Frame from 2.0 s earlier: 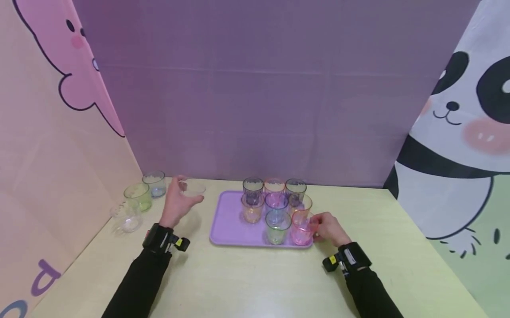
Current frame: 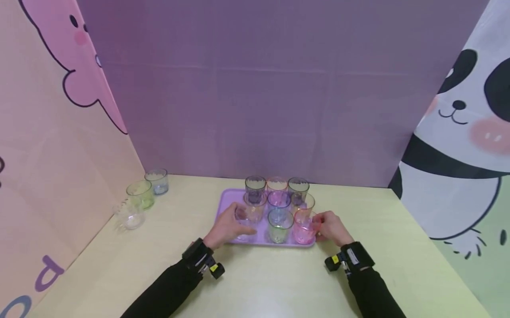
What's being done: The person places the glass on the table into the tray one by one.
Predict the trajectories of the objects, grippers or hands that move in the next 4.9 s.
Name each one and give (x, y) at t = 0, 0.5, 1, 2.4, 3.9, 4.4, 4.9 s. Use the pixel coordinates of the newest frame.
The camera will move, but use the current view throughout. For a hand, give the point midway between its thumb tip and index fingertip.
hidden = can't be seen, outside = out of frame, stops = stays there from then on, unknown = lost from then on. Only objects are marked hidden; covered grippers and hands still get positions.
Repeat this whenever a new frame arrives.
left hand: (253, 221) (255, 221) (256, 220) (229, 198) (135, 208) (134, 210) (136, 206)

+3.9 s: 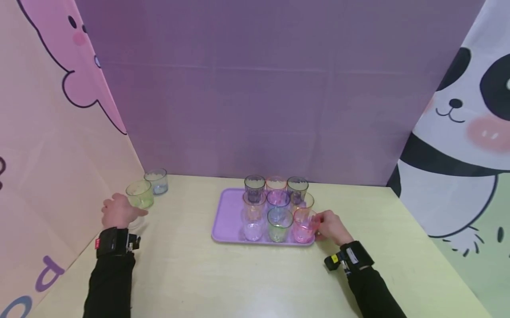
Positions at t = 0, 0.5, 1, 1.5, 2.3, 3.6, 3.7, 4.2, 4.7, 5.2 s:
clear glass: (127, 215) (128, 214) (129, 211) (153, 194) (196, 190) (234, 191) stops
left hand: (135, 208) (134, 210) (135, 207) (156, 192) (200, 184) (236, 185) (236, 185) (236, 185) (235, 185) (222, 184)

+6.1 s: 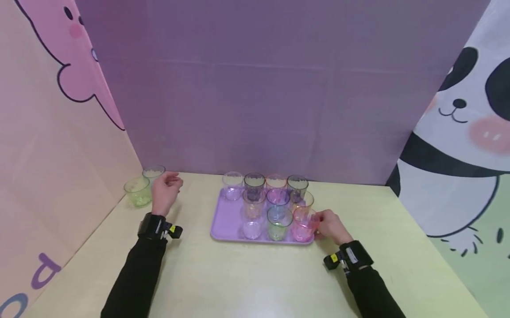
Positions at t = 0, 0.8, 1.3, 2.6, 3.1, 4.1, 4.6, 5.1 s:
green tinted glass: (139, 192) (139, 192) (140, 191) (150, 193) (174, 186) (223, 194) (228, 202) (230, 203)
left hand: (181, 177) (139, 181) (137, 187) (152, 181) (179, 178) (227, 189) (232, 195) (233, 198)

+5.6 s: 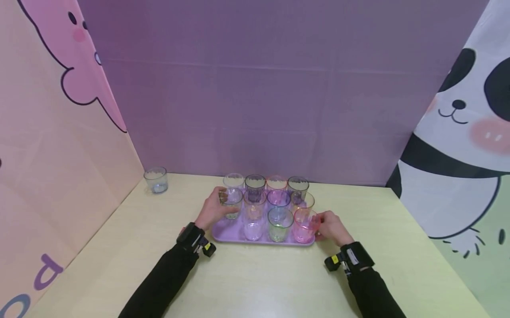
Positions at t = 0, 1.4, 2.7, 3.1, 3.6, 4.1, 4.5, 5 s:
blue tinted glass: (156, 180) (156, 180) (156, 180) (156, 180) (159, 179) (162, 182) (167, 185) (175, 188)
left hand: (234, 199) (227, 198) (159, 178) (156, 173) (158, 176) (160, 176) (166, 176) (181, 182)

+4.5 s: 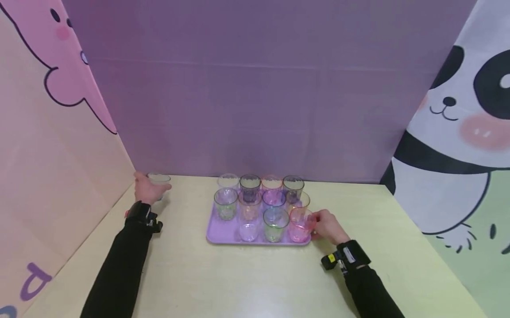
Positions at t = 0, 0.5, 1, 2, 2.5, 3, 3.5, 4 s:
blue tinted glass: (159, 187) (168, 190) (178, 196) (201, 208) (214, 216) (220, 221) stops
left hand: (159, 178) (174, 183) (184, 190) (210, 205) (220, 213) (224, 220) stops

